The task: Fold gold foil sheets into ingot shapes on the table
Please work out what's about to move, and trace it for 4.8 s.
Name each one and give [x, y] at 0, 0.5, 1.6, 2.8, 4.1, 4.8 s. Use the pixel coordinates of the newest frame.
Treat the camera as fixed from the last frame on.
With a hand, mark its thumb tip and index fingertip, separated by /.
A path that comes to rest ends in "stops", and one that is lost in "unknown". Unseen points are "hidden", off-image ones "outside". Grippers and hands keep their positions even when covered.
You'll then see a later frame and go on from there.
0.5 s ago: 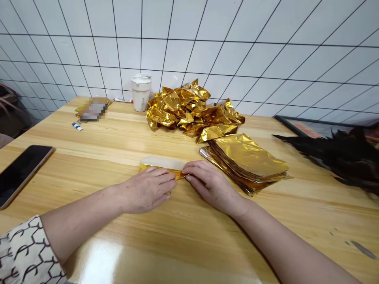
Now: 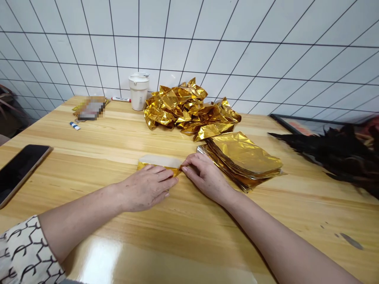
left hand: [168, 192]/[175, 184] [169, 192]/[173, 180] [170, 193]/[174, 181] [170, 192]/[173, 178] [136, 170]/[139, 176] [140, 164]/[148, 170]
right hand: [183, 165]/[183, 169] [183, 165]/[181, 164] [190, 172]/[176, 172] [181, 175]/[167, 166] [175, 176]/[170, 174] [170, 177]/[168, 177]

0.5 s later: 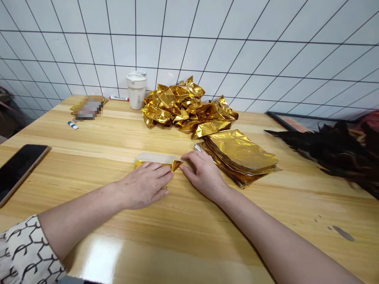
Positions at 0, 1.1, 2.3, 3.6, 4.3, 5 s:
left hand: [167, 190]/[172, 178] [168, 190]/[172, 178] [168, 190]/[172, 176] [135, 168]/[138, 175] [139, 162]/[146, 168] [144, 162]/[150, 158]
right hand: [181, 163]/[180, 162] [188, 169]/[174, 169] [180, 173]/[166, 164] [174, 173]/[169, 172] [168, 174]/[167, 175] [152, 187]/[148, 169]

